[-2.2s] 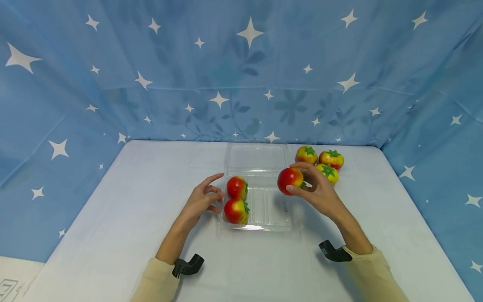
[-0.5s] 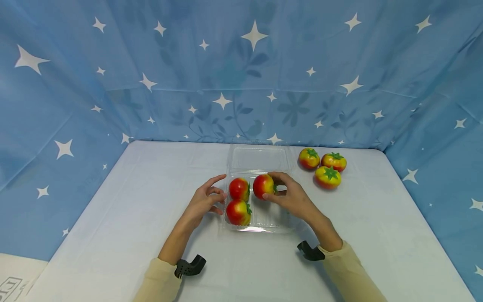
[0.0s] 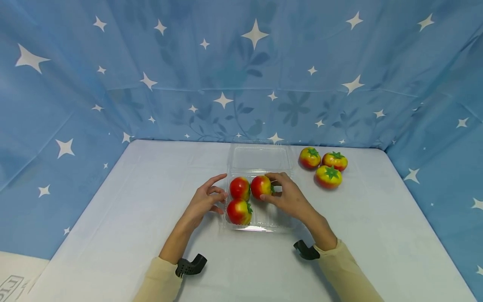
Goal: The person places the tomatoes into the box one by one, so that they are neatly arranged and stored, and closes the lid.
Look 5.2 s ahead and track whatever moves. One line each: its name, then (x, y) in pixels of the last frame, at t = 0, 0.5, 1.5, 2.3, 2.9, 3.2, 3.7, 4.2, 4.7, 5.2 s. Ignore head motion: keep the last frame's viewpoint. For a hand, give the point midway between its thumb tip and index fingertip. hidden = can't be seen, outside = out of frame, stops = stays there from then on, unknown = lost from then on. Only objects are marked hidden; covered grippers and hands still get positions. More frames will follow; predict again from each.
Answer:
red and yellow tomato: (328, 177) (328, 177) (328, 177) (328, 177) (328, 177) (329, 177) (329, 176) (327, 178) (321, 177) (314, 176)
right hand: (266, 187) (265, 188) (283, 178) (312, 171) (327, 170) (328, 170) (330, 171) (328, 176) (323, 173) (316, 170)

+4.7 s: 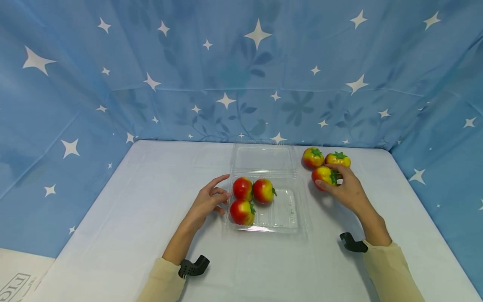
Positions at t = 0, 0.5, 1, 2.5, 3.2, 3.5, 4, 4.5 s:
red and yellow tomato: (325, 178) (317, 176) (312, 176) (290, 191) (281, 197) (278, 200) (272, 205) (268, 210)
right hand: (326, 173) (319, 170) (315, 172) (296, 188) (286, 195) (284, 199) (276, 203) (271, 208)

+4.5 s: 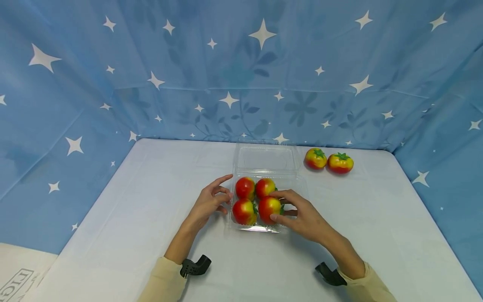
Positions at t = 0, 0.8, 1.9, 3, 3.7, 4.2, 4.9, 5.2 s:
right hand: (274, 208) (272, 213) (286, 199) (321, 173) (337, 166) (341, 165) stops

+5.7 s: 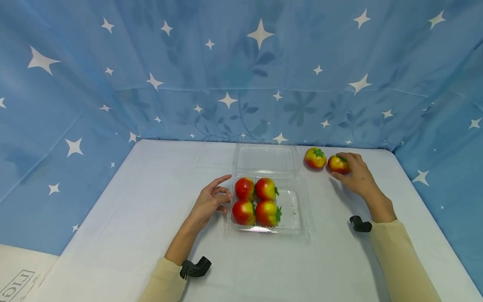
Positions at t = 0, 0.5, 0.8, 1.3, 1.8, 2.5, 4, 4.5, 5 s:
red and yellow tomato: (340, 164) (343, 168) (344, 170) (343, 172) (331, 172) (314, 172) (297, 177) (293, 182) (290, 187)
left hand: (235, 186) (235, 186) (235, 187) (235, 186) (235, 186) (235, 185) (237, 174) stops
right hand: (340, 165) (343, 165) (343, 167) (345, 169) (332, 168) (319, 170) (304, 175) (300, 179) (297, 184)

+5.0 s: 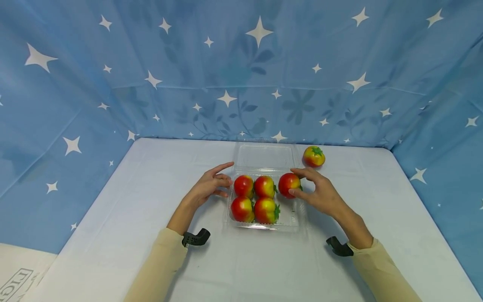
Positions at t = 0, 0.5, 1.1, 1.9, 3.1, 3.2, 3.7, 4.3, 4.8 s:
right hand: (295, 182) (292, 187) (296, 183) (315, 162) (316, 157) (316, 157) (318, 157) (322, 159) (322, 158)

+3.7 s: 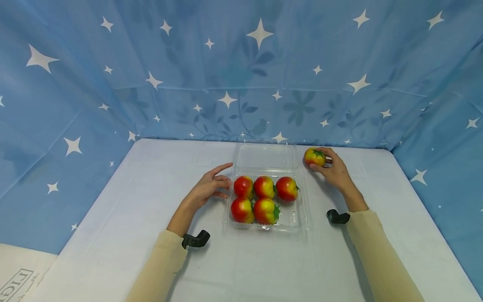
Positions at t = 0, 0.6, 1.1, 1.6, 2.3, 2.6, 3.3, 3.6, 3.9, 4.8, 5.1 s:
red and yellow tomato: (315, 159) (320, 162) (317, 160) (315, 160) (312, 164) (309, 168) (305, 174) (303, 177) (300, 181) (295, 199) (292, 204)
right hand: (318, 158) (322, 160) (322, 159) (320, 158) (318, 160) (316, 164) (314, 170) (311, 173) (309, 178) (302, 197) (299, 203)

